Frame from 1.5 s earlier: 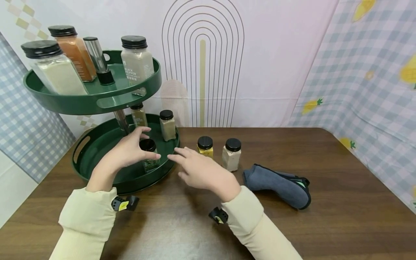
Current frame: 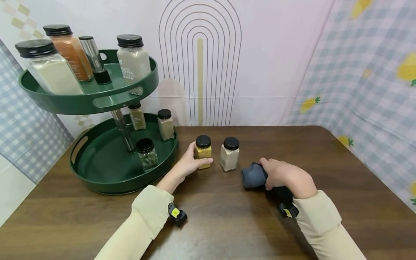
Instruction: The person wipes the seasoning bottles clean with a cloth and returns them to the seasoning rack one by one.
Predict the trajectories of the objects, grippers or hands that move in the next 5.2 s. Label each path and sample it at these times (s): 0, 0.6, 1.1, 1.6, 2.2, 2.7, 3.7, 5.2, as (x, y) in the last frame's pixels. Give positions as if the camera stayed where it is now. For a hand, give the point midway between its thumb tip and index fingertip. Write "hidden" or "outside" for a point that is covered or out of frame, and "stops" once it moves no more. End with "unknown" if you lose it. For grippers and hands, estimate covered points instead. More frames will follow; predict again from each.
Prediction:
yellow seasoning bottle with black lid: (203, 152) (203, 152) (208, 147) (224, 169) (221, 169) (218, 167) (216, 169) (214, 172)
blue-gray cloth: (268, 182) (262, 172) (270, 162) (248, 162) (253, 165) (264, 161) (261, 173) (263, 179)
left hand: (207, 150) (208, 152) (214, 146) (232, 167) (226, 171) (222, 170) (219, 174) (219, 176)
right hand: (264, 175) (263, 162) (265, 141) (245, 142) (248, 147) (257, 142) (251, 157) (253, 161)

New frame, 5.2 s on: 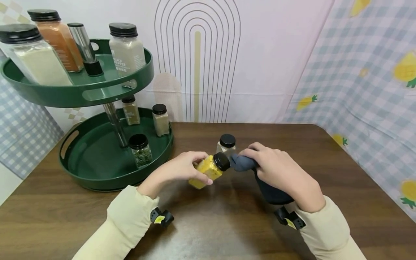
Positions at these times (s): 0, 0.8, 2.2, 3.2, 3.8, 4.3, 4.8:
yellow seasoning bottle with black lid: (210, 170) (208, 175) (204, 175) (205, 175) (202, 177) (204, 174) (204, 172)
blue-gray cloth: (259, 178) (244, 179) (228, 171) (235, 172) (222, 170) (229, 176) (240, 163)
right hand: (250, 159) (235, 160) (227, 160) (233, 160) (222, 167) (231, 173) (239, 159)

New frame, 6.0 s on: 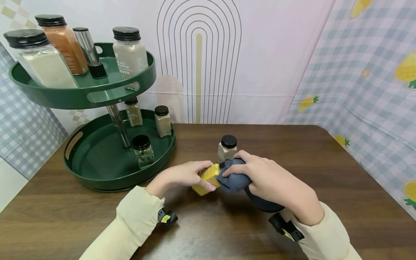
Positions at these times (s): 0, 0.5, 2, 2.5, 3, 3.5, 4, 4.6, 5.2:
blue-gray cloth: (241, 182) (247, 182) (252, 184) (239, 181) (250, 185) (234, 175) (241, 179) (252, 173) (241, 178)
right hand: (240, 178) (248, 179) (255, 178) (235, 163) (245, 167) (234, 160) (239, 164) (249, 157) (241, 164)

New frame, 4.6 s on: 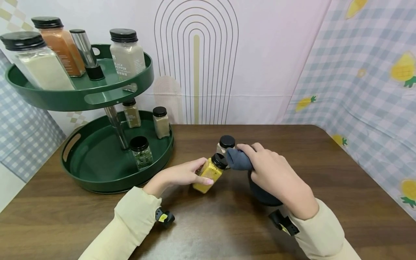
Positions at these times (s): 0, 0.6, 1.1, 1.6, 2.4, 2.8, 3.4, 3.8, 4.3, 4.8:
yellow seasoning bottle with black lid: (211, 173) (210, 175) (210, 174) (211, 177) (211, 176) (212, 179) (211, 180) (207, 175) (210, 174) (213, 182)
blue-gray cloth: (250, 173) (239, 178) (256, 181) (236, 177) (248, 184) (239, 183) (224, 175) (226, 178) (241, 189) (218, 173)
right hand: (247, 157) (239, 164) (252, 167) (235, 163) (244, 165) (237, 157) (222, 163) (229, 174) (243, 178) (220, 167)

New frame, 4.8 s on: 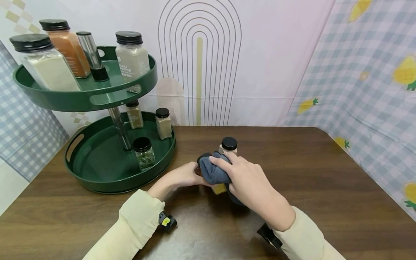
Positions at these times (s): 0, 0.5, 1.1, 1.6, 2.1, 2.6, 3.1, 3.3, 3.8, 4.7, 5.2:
yellow seasoning bottle with black lid: (215, 183) (209, 174) (212, 174) (211, 175) (213, 175) (213, 174) (217, 185) (210, 172) (212, 173) (213, 181) (214, 179)
blue-gray cloth: (220, 174) (233, 186) (242, 177) (233, 185) (236, 190) (242, 190) (221, 177) (225, 182) (232, 195) (230, 181) (237, 187)
right hand: (222, 168) (237, 182) (241, 168) (231, 174) (240, 185) (245, 183) (223, 171) (227, 176) (235, 187) (230, 170) (240, 181)

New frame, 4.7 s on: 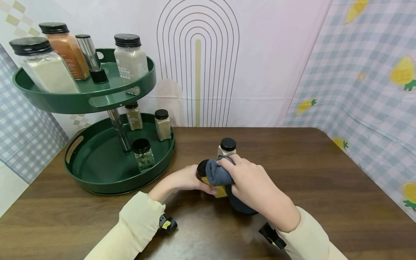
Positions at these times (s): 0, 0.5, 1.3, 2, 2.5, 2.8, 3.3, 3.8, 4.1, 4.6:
blue-gray cloth: (229, 182) (236, 188) (233, 178) (237, 188) (248, 183) (235, 183) (236, 188) (236, 182) (229, 188) (233, 197)
right hand: (229, 171) (238, 182) (232, 165) (239, 183) (246, 175) (232, 170) (239, 185) (237, 169) (230, 180) (239, 193)

